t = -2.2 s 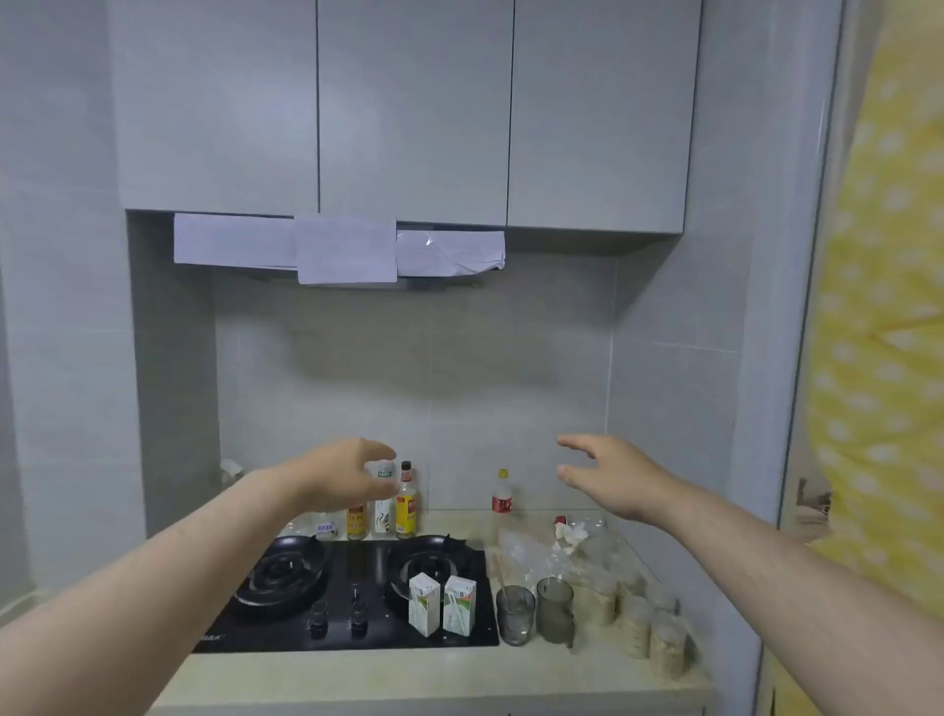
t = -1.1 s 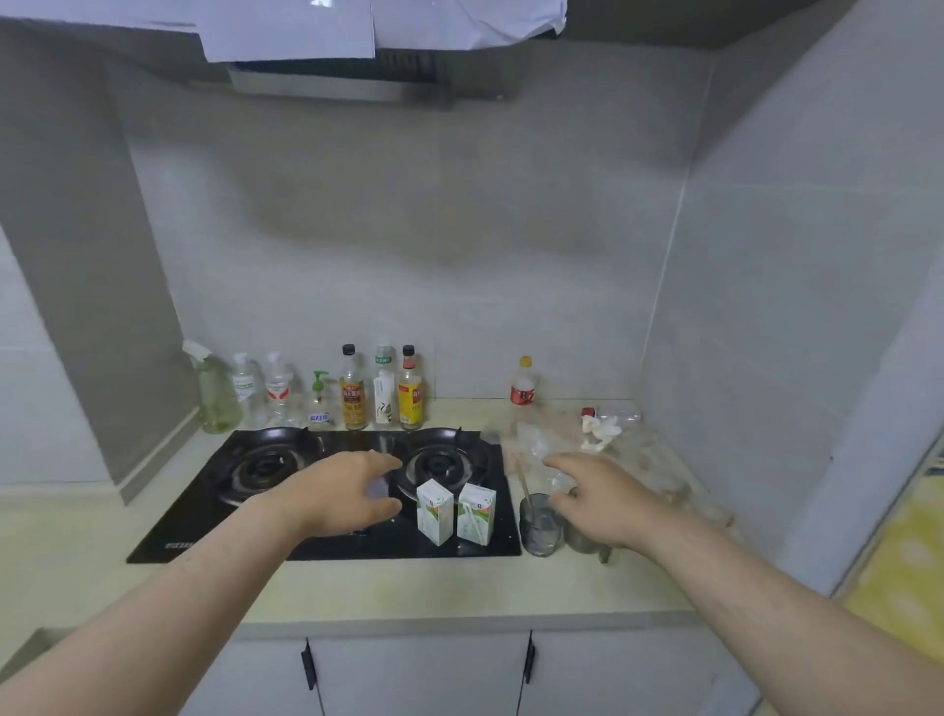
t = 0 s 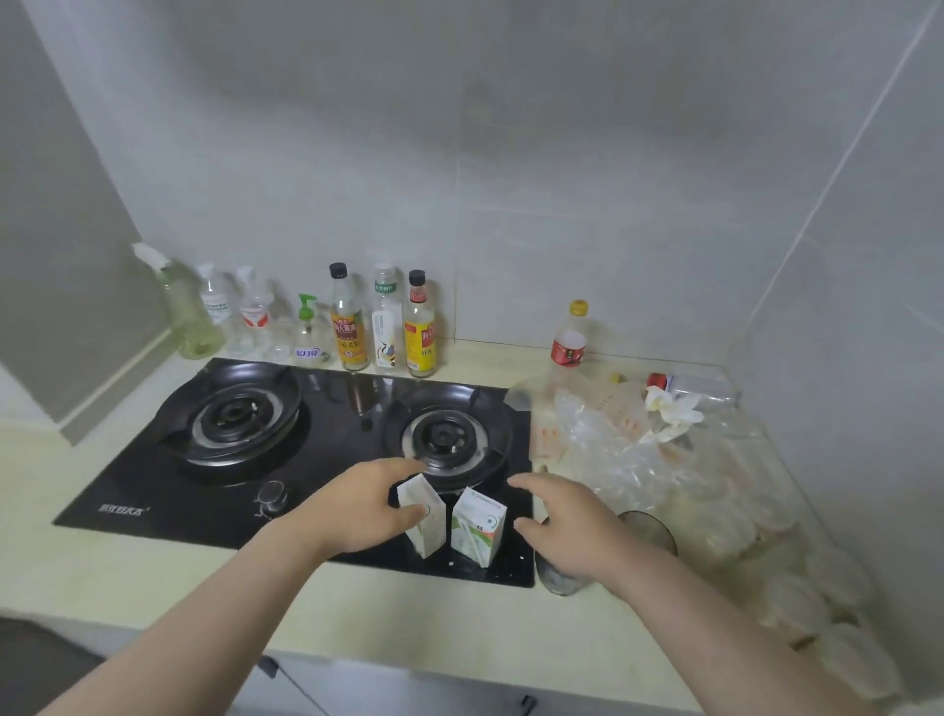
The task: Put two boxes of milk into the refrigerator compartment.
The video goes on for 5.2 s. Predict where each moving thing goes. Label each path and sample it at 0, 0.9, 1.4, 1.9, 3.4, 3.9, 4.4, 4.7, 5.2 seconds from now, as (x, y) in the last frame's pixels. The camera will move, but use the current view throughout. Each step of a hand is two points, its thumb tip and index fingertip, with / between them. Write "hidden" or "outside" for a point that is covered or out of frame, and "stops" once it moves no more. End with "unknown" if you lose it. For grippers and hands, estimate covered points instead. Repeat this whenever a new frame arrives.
white milk carton: (423, 515) (423, 518) (418, 512) (423, 461) hidden hidden hidden hidden hidden
white milk carton: (478, 527) (472, 532) (477, 529) (490, 478) hidden hidden hidden hidden hidden
left hand: (423, 509)/(429, 469) (434, 523)/(431, 468) (424, 528)/(424, 486) (421, 452)/(429, 405) unknown
right hand: (516, 515)/(507, 473) (463, 538)/(465, 480) (464, 543)/(471, 499) (484, 469)/(503, 422) unknown

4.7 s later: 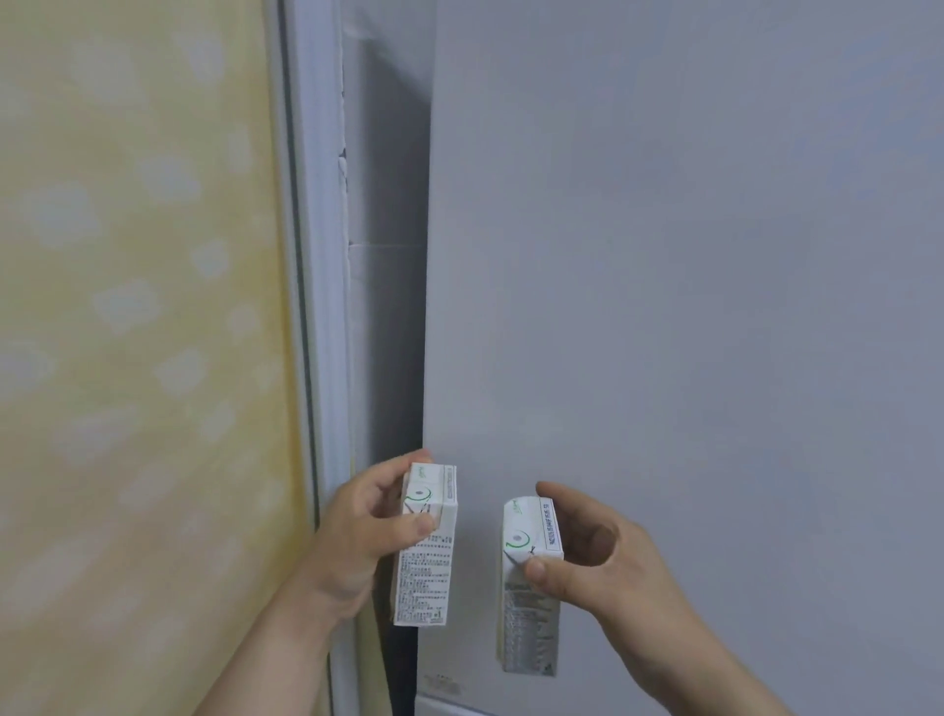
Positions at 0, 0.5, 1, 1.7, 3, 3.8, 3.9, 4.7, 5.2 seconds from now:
white milk carton: (426, 543) (414, 533) (353, 681) hidden hidden hidden hidden outside outside
white milk carton: (529, 585) (535, 588) (578, 710) hidden hidden hidden hidden hidden hidden
white refrigerator door: (686, 347) (697, 361) (713, 386) outside outside hidden hidden hidden hidden
left hand: (446, 536)/(439, 466) (432, 526)/(437, 471) (383, 689)/(400, 574) unknown
right hand: (525, 594)/(527, 499) (528, 594)/(538, 500) outside/(582, 559) unknown

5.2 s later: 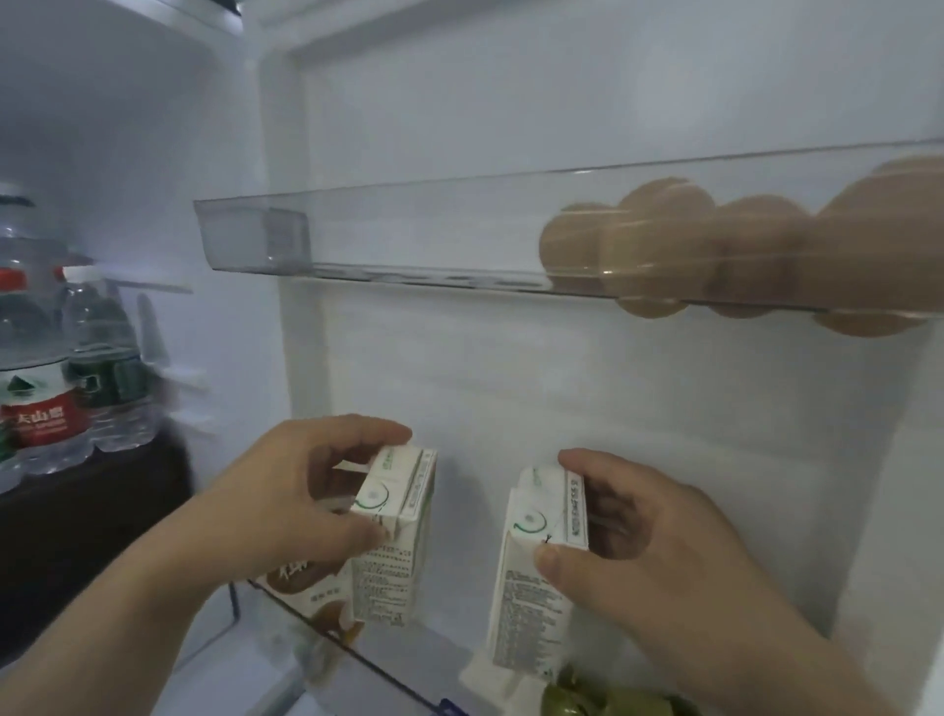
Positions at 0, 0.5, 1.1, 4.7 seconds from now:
white milk carton: (392, 534) (305, 542) (304, 546) (644, 601)
white milk carton: (537, 571) (413, 572) (407, 595) (680, 638)
white refrigerator door: (590, 369) (590, 369) (590, 369) (628, 411)
left hand: (384, 547)/(415, 440) (337, 553)/(395, 498) (343, 578)/(397, 525) (851, 714)/(756, 513)
right hand: (531, 576)/(539, 469) (400, 575)/(451, 495) (392, 609)/(422, 550) (913, 566)/(835, 462)

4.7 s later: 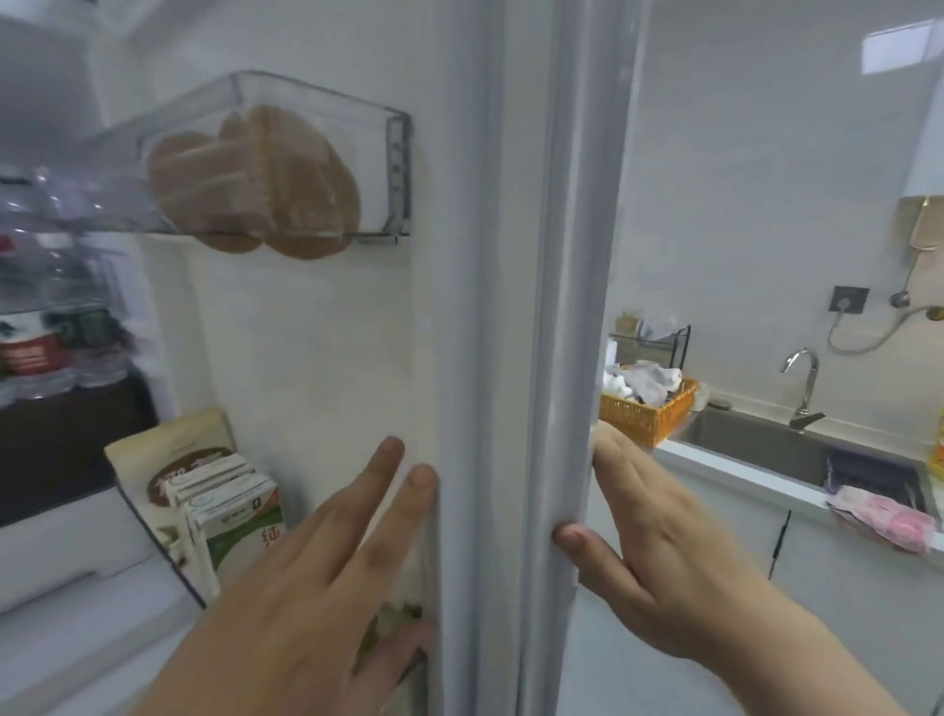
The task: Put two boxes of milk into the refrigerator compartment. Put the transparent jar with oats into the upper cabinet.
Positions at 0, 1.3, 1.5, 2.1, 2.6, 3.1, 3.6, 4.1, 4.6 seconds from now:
white refrigerator door: (391, 362) hidden hidden outside outside outside outside stops
right hand: (554, 515)/(545, 417) outside outside outside outside outside outside (185, 529)/(182, 493) (548, 502)/(540, 477)

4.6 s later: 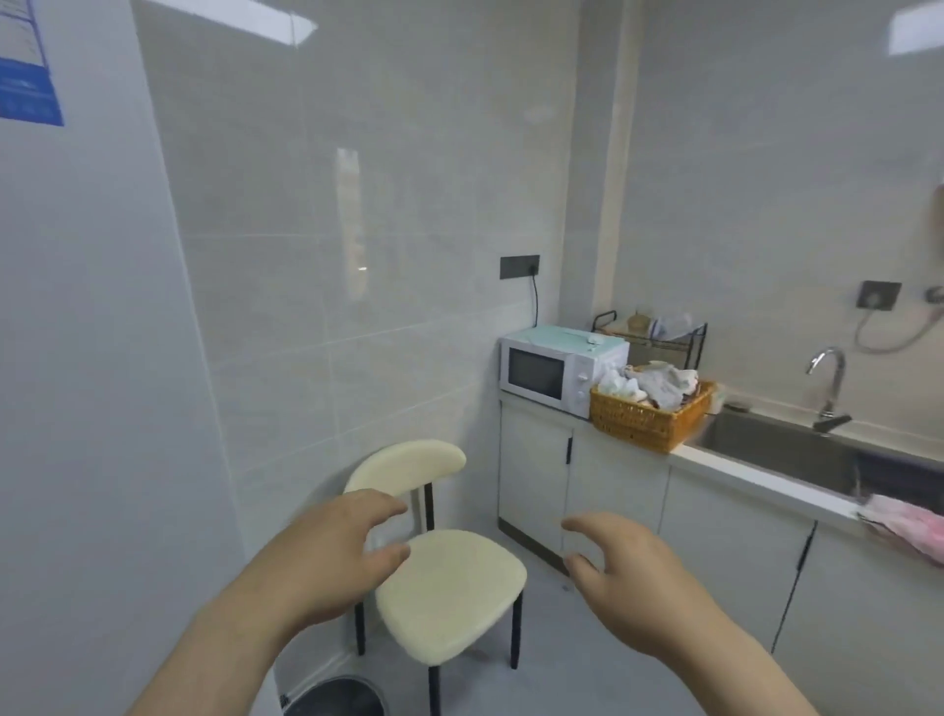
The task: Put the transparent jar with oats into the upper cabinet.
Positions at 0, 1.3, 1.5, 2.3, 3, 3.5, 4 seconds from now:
left hand: (413, 536)/(414, 489) (935, 646)/outside outside unknown
right hand: (566, 542)/(555, 509) outside unknown

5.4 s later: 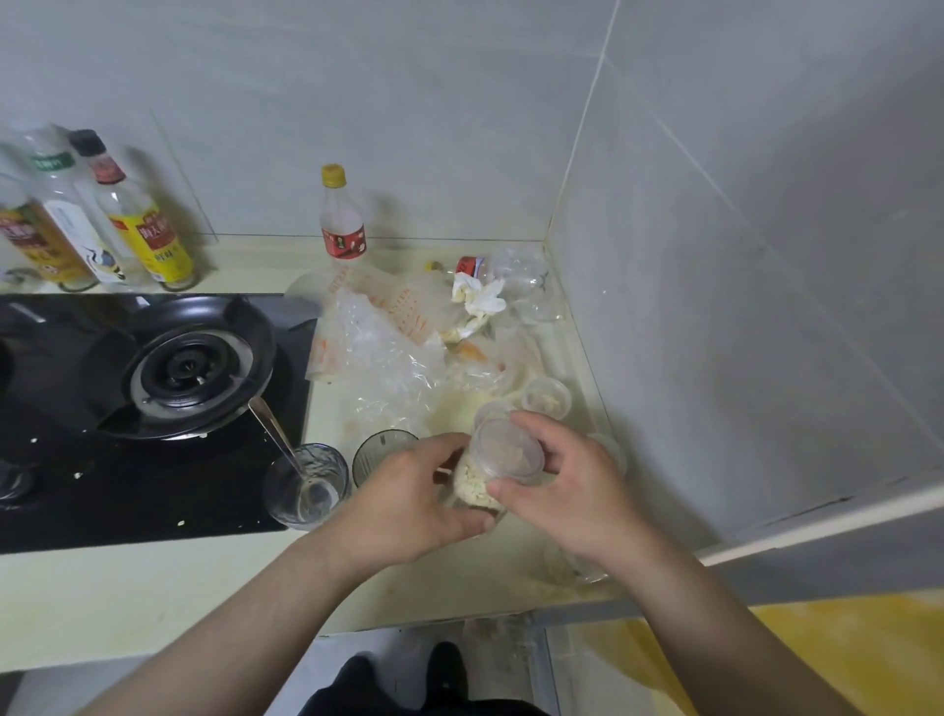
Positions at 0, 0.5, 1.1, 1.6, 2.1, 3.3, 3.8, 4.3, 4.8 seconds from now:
transparent jar of oats: (494, 465) (433, 473) (396, 441) (281, 205) hidden hidden hidden hidden hidden
transparent jar of oats: (494, 413) (497, 432) (503, 434) (506, 305) hidden hidden hidden hidden hidden
left hand: (493, 521)/(495, 456) (443, 519)/(435, 452) (411, 483)/(393, 418) (300, 243)/(300, 179) unknown
right hand: (488, 488)/(506, 409) (493, 437)/(508, 390) (494, 444)/(501, 396) (493, 279)/(518, 180) unknown

